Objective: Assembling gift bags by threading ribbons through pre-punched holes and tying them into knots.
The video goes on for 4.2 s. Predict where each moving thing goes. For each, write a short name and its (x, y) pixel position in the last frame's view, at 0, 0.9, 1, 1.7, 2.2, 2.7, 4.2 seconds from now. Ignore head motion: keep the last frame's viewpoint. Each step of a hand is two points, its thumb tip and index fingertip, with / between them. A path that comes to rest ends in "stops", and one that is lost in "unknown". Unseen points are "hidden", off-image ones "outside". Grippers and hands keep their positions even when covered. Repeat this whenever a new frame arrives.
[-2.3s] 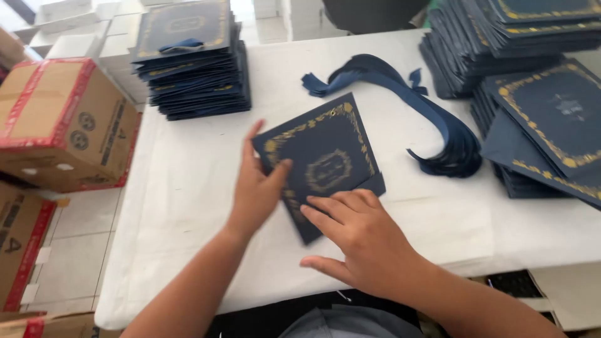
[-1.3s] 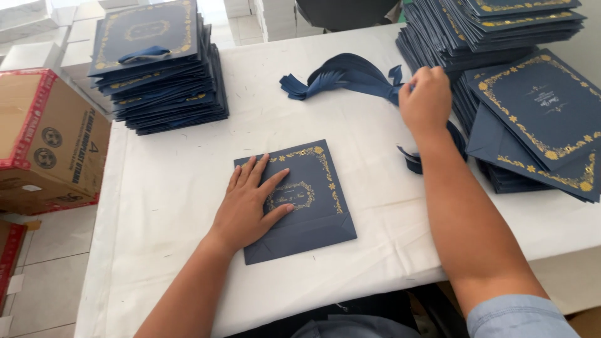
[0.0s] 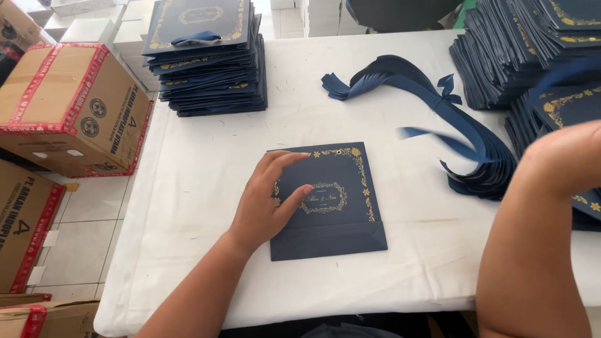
navy satin ribbon strip: (470, 152) (373, 173) (373, 171) (391, 190) (414, 196) (416, 202) (421, 207)
left hand: (310, 185)/(304, 154) (328, 162)/(325, 161) (328, 162)/(327, 146) (328, 165)/(323, 166) (324, 165)/(323, 137) (322, 153)/(320, 136) (323, 159)/(326, 153)
right hand: (564, 78)/(552, 80) (348, 160)/(344, 171) (350, 155)/(345, 166) (331, 168)/(332, 170) (327, 166)/(323, 145) (329, 162)/(332, 159) (332, 163)/(330, 166)

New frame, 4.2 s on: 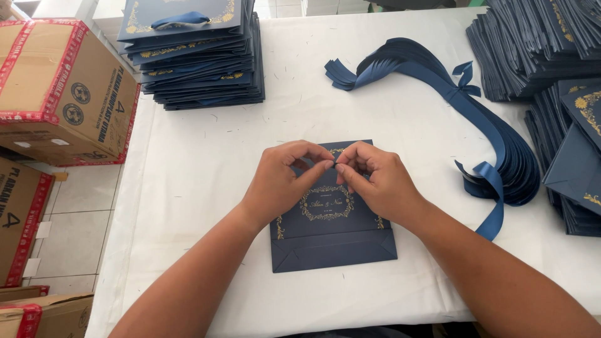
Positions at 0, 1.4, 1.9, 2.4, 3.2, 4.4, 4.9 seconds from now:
navy gift bag with gold floral print: (332, 207) (332, 207) (332, 207) (332, 207) (331, 218) (332, 247) (334, 250)
navy satin ribbon strip: (441, 221) (444, 220) (445, 222) (443, 222) (443, 214) (428, 204) (426, 204)
left hand: (331, 164)/(334, 157) (329, 168)/(336, 168) (329, 159)/(335, 147) (333, 163)/(337, 158) (326, 192)/(314, 153) (324, 191)/(321, 179) (326, 184)/(326, 173)
right hand: (340, 166)/(338, 169) (340, 163)/(332, 168) (341, 163)/(341, 164) (343, 164)/(343, 161) (353, 155)/(355, 155) (334, 177)/(341, 178) (331, 182)/(339, 184)

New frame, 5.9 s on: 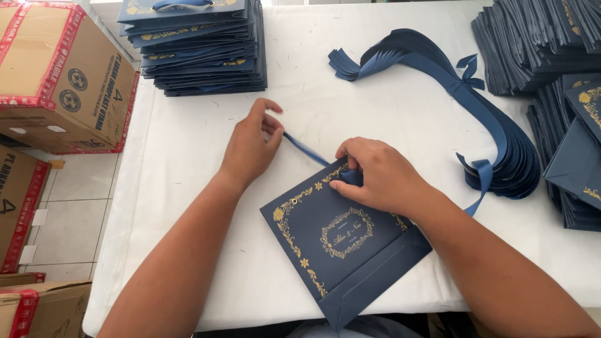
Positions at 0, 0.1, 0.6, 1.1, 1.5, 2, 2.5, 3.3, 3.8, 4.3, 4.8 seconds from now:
navy gift bag with gold floral print: (346, 237) (346, 237) (347, 237) (348, 235) (349, 225) (352, 224) (352, 224) (349, 223) (347, 222) stops
navy satin ribbon strip: (362, 178) (358, 179) (355, 201) (341, 209) (292, 149) (328, 176) (340, 182) (362, 225) stops
left hand: (278, 132)/(279, 114) (283, 130)/(282, 109) (339, 168)/(341, 189) (328, 166)/(327, 158) (252, 129)/(255, 122) (336, 182)/(336, 156) (296, 148)/(303, 138) (303, 252)/(309, 240) (301, 247)/(310, 238) (294, 236)/(301, 230) (293, 232)/(299, 227)
right hand: (337, 180)/(341, 159) (343, 183)/(339, 157) (349, 172)/(348, 160) (358, 163)/(345, 144) (365, 169)/(365, 157) (330, 185)/(321, 180) (350, 178)/(356, 186) (335, 186)/(346, 181) (335, 169)/(346, 174) (330, 181)/(346, 116) (344, 208)/(343, 140)

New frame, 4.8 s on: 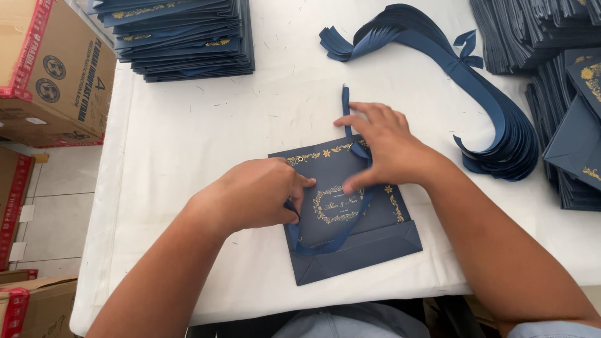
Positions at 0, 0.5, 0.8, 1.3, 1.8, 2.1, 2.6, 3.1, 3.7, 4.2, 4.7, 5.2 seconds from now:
navy satin ribbon strip: (358, 214) (353, 205) (359, 202) (349, 211) (373, 210) (386, 216) (392, 217) (355, 208) (360, 198) (366, 202) (371, 204) (373, 205)
left hand: (288, 223)/(294, 217) (288, 222)/(294, 214) (286, 222)/(293, 214) (288, 221)/(294, 215) (295, 207)/(298, 203) (295, 217)/(301, 211) (289, 227)/(296, 226) (322, 176)/(323, 165) (318, 141)/(319, 136) (322, 148)/(323, 140) (322, 146)/(325, 141) (325, 148)/(328, 141)
right hand: (341, 196)/(338, 125) (343, 146)/(338, 124) (338, 146)/(338, 124) (320, 174)/(343, 125) (350, 171)/(350, 147) (354, 152)/(357, 135) (369, 154)/(370, 142) (319, 169)/(315, 158) (329, 151)/(326, 152) (328, 148)/(326, 148) (329, 152)/(329, 154) (332, 148)/(331, 151)

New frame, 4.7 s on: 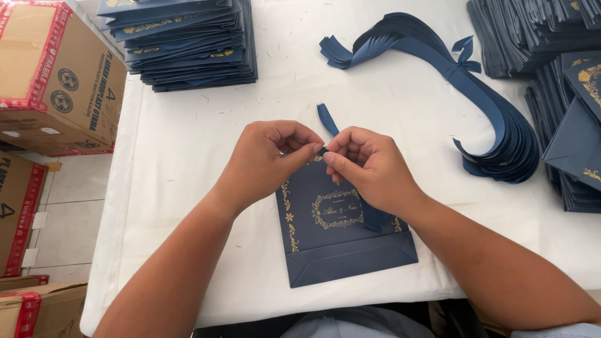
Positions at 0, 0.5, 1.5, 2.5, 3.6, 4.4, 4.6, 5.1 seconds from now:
navy gift bag with gold floral print: (344, 212) (344, 212) (344, 212) (344, 212) (350, 230) (354, 233) (354, 236) (358, 229)
navy satin ribbon strip: (367, 207) (370, 207) (359, 171) (373, 206) (383, 166) (387, 169) (389, 170) (385, 162)
left hand: (319, 150)/(322, 146) (322, 152)/(325, 146) (322, 161)/(324, 154) (323, 151)/(327, 149) (296, 181)/(314, 175) (302, 192)/(316, 179) (300, 190)/(314, 185) (295, 201)/(317, 189)
right hand: (326, 156)/(327, 159) (329, 153)/(328, 155) (332, 158)/(332, 155) (330, 152)/(327, 153) (318, 183)/(326, 187) (316, 190)/(325, 191) stops

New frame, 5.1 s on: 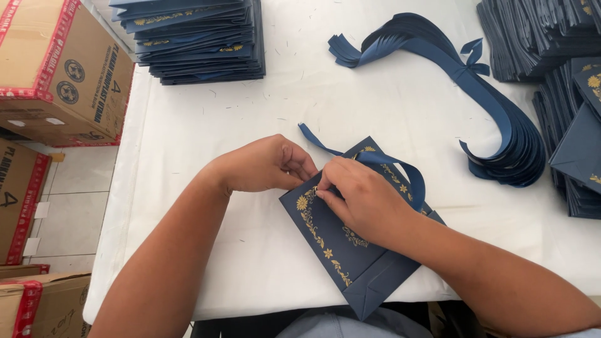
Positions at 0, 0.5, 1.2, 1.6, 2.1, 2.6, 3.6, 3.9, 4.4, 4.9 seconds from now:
navy gift bag with gold floral print: (362, 227) (362, 227) (342, 239) (345, 240) (366, 241) (362, 249) (318, 243) (335, 256) (335, 254) (339, 246)
navy satin ribbon strip: (393, 161) (394, 161) (339, 205) (351, 215) (358, 219) (354, 203) (322, 202) (322, 199) (326, 196) (325, 186)
left hand: (301, 198)/(323, 186) (300, 188)/(321, 177) (264, 114)/(261, 96) (323, 180)/(308, 166) (337, 244)/(329, 172) (329, 253)/(339, 170) (299, 141)/(305, 117) (294, 134)/(299, 109) (297, 135)/(275, 150) (292, 157)/(287, 160)
right hand: (324, 190)/(328, 191) (320, 201)/(323, 165) (334, 155)/(329, 151) (343, 159)/(355, 156) (349, 130)/(355, 134) (363, 110)/(369, 115) (326, 182)/(313, 173) (325, 191)/(311, 184) (346, 151)/(370, 157) (347, 140)/(352, 141)

